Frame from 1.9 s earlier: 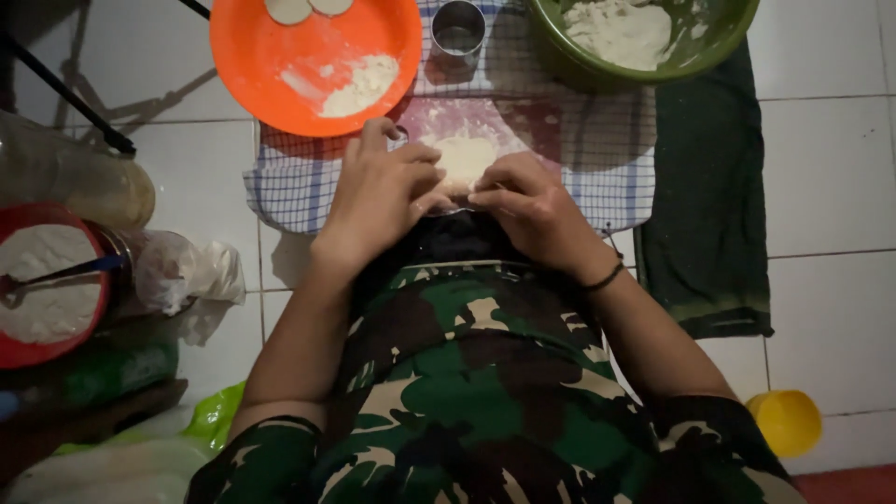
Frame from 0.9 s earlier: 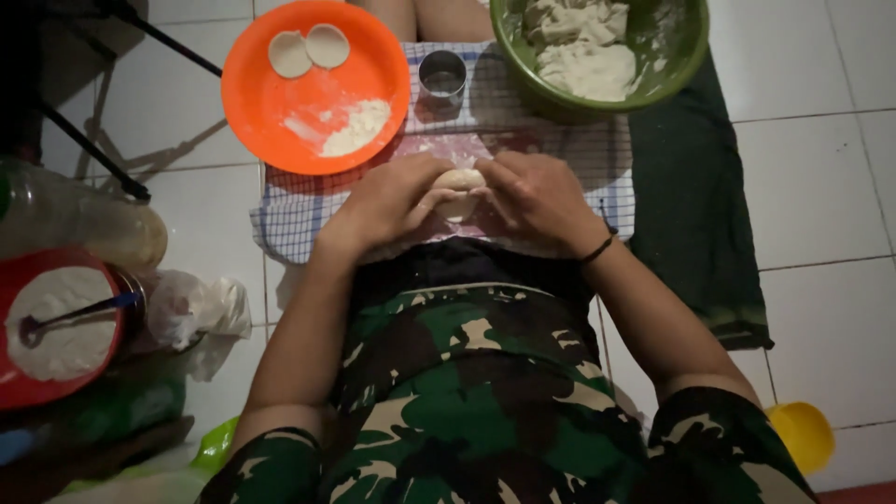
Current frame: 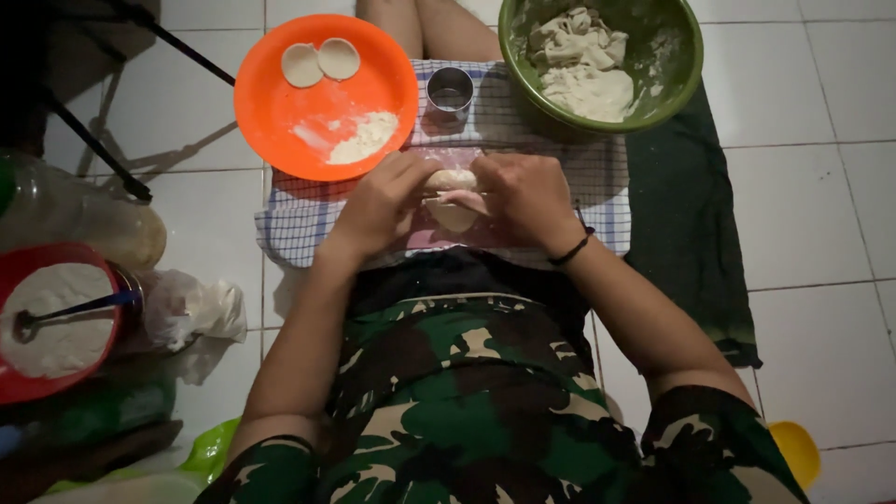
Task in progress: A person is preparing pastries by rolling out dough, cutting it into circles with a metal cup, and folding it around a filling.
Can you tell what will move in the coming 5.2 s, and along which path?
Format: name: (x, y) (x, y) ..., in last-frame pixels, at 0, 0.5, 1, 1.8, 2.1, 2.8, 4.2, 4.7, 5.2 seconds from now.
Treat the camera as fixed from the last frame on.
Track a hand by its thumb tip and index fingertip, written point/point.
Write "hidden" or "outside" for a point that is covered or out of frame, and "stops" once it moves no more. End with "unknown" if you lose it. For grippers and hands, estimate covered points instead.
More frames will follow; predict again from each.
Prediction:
left hand: (421, 194)/(446, 166) (429, 187)/(442, 161) (426, 204)/(448, 174) (419, 192)/(430, 170) (420, 190)/(432, 172) (424, 191)/(438, 175) (415, 188)/(427, 177) (430, 208)/(432, 182) (440, 206)/(434, 185)
right hand: (472, 192)/(479, 182) (486, 214)/(472, 164) (455, 205)/(487, 186) (465, 196)/(463, 176) (457, 198)/(469, 182) (456, 196)/(469, 179) (471, 198)/(450, 187) (486, 197)/(474, 183) (486, 197)/(475, 182)

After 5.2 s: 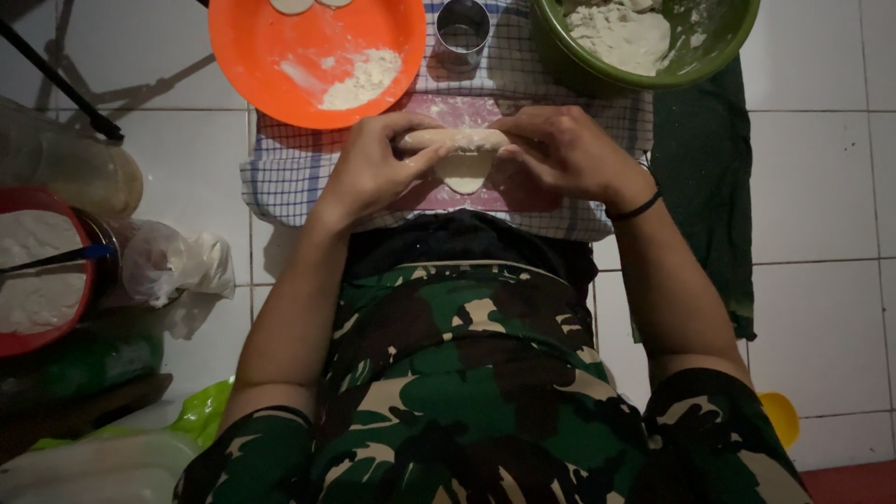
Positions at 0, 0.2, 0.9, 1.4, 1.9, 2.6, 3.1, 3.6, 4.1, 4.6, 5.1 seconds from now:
wooden rolling pin: (456, 140) (456, 141) (456, 143) (460, 147) (467, 148) (462, 149) (467, 146) (469, 147) (466, 107) (456, 111) (460, 157)
left hand: (450, 156)/(445, 131) (448, 156)/(443, 132) (455, 164)/(442, 136) (463, 164)/(439, 140) (446, 163)/(454, 141) (460, 169)/(451, 137) (459, 161)/(455, 133) (455, 156)/(455, 137) (431, 141)/(438, 119) (416, 150)/(424, 121) (436, 174)/(446, 149)
right hand: (503, 150)/(491, 132) (501, 149)/(489, 131) (498, 156)/(486, 136) (499, 160)/(484, 141) (508, 161)/(491, 140) (494, 163)/(482, 141) (510, 157)/(491, 142) (503, 166)/(488, 133) (504, 129)/(519, 89) (478, 193)/(463, 154) (495, 159)/(491, 153)

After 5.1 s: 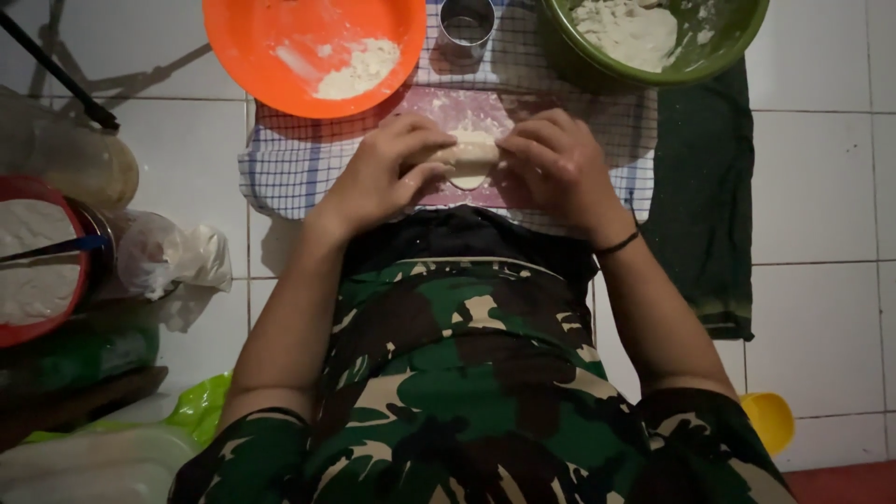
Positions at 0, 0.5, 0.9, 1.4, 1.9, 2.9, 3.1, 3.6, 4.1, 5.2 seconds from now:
wooden rolling pin: (469, 151) (472, 145) (469, 131) (470, 163) (467, 171) (459, 129) (462, 134) (467, 163) (477, 177) (555, 80)
flattened piece of dough: (472, 162) (470, 165) (465, 162) (468, 147) (468, 143) (462, 162) (463, 160) (466, 139) (469, 146) (479, 149)
left hand: (444, 168)/(455, 143) (446, 152)/(431, 143) (440, 118)/(428, 114) (443, 169)/(430, 159) (444, 180)/(434, 171) (448, 106)/(433, 105) (446, 117)/(432, 114) (443, 168)/(431, 167) (450, 188)/(439, 179) (486, 119)/(484, 112)
right hand: (504, 154)/(500, 149) (502, 160)/(506, 135) (505, 126)/(501, 124) (503, 168)/(494, 163) (494, 171)/(492, 167) (490, 117)/(489, 104) (489, 129)/(485, 114) (494, 180)/(491, 161) (503, 183)/(501, 171) (566, 135)/(581, 127)

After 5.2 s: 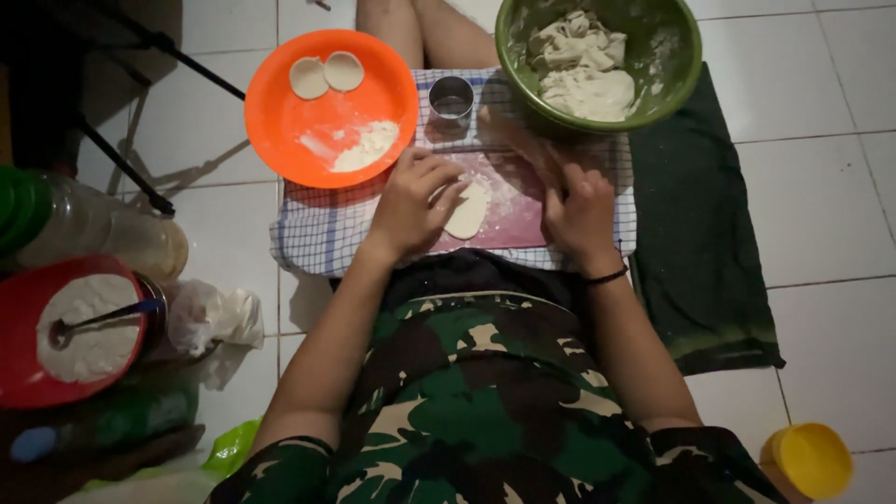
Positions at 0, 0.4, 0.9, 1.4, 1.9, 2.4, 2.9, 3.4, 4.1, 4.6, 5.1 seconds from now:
flattened piece of dough: (468, 209) (468, 209) (468, 209) (468, 209) (468, 209) (468, 209) (468, 209) (460, 208) (465, 191) (465, 174) (472, 202)
left hand: (467, 183)/(465, 178) (479, 194)/(473, 182) (475, 186)/(468, 180) (476, 192)/(464, 188) (468, 196)/(463, 183) (473, 196)/(470, 186) (468, 195)/(467, 153) (451, 178)/(452, 159) (460, 198)/(458, 194) (452, 184)/(449, 176) (466, 203)/(461, 194)
right hand: (548, 189)/(559, 180) (548, 188)/(562, 181) (549, 189)/(564, 181) (548, 189)/(564, 182) (543, 177)/(562, 185) (535, 175)/(558, 182) (543, 173)/(538, 158) (463, 231)/(463, 231) (476, 211)/(478, 184) (482, 177)/(480, 164) (535, 189)/(543, 170)

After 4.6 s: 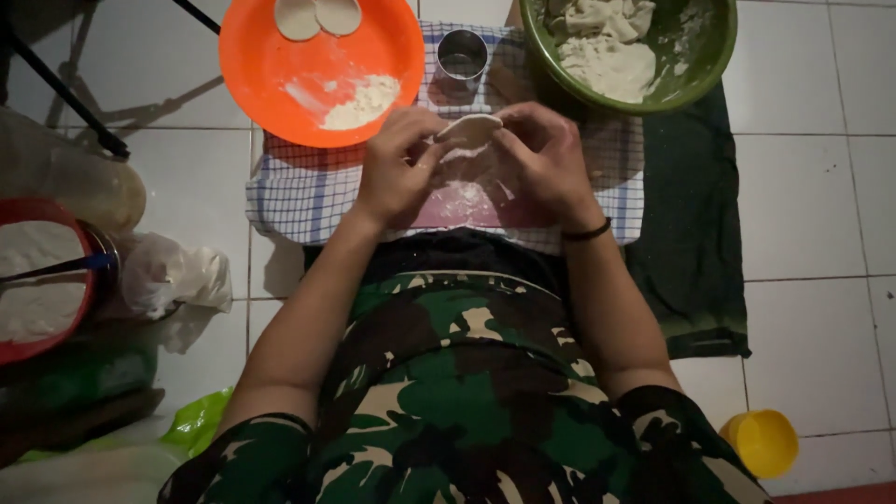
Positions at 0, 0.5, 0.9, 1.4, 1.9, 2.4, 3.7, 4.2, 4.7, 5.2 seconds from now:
wooden rolling pin: (543, 116) (546, 119) (539, 114) (478, 150) (478, 168) (479, 188) (537, 129) stops
flattened piece of dough: (469, 133) (474, 165) (474, 170) (463, 175) (470, 178) (480, 168) (471, 176) stops
metal cup: (462, 57) (462, 57) (462, 57) (462, 57) (462, 57) hidden (482, 155) (475, 165) stops
left hand: (455, 144)/(454, 134) (468, 166)/(463, 156) (469, 181)/(466, 152) (454, 152)/(453, 129) (460, 164)/(457, 161) (461, 168)/(457, 162) (433, 123)/(434, 100) (440, 139)/(449, 129) (451, 148)/(447, 143) (458, 142)/(449, 147)
right hand: (488, 138)/(487, 124) (541, 157)/(552, 138) (547, 150)/(564, 154) (513, 171)/(502, 153) (497, 180)/(500, 167) (507, 201)/(504, 183) (457, 186)/(492, 156) (467, 195)/(485, 149) (510, 152)/(512, 126) (505, 151)/(504, 138)

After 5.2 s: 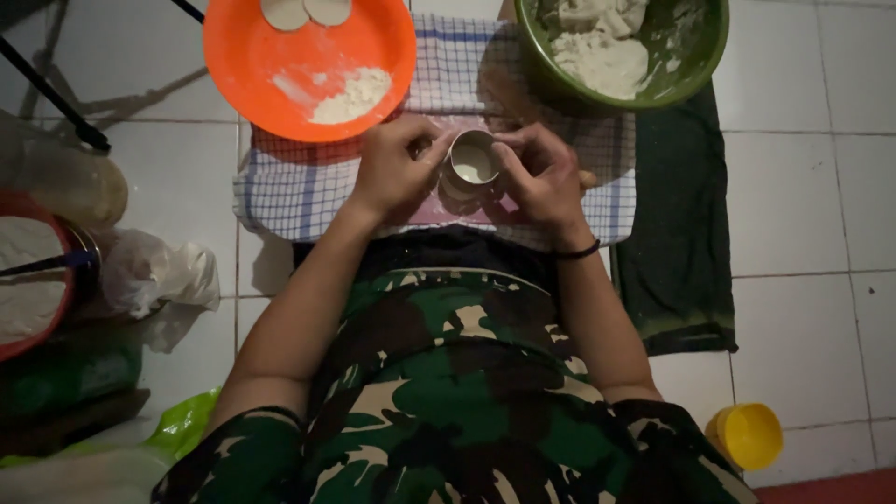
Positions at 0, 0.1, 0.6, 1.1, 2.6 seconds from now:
metal cup: (473, 161) (476, 159) (480, 163) (476, 136) (471, 144)
left hand: (456, 138)/(447, 143) (446, 121)/(445, 131) (468, 148)/(440, 165) (460, 138)/(442, 159) (453, 124)/(441, 152)
right hand: (502, 148)/(501, 135) (499, 148)/(501, 132) (494, 155)/(496, 136) (505, 147)/(493, 125) (482, 131)/(477, 119)

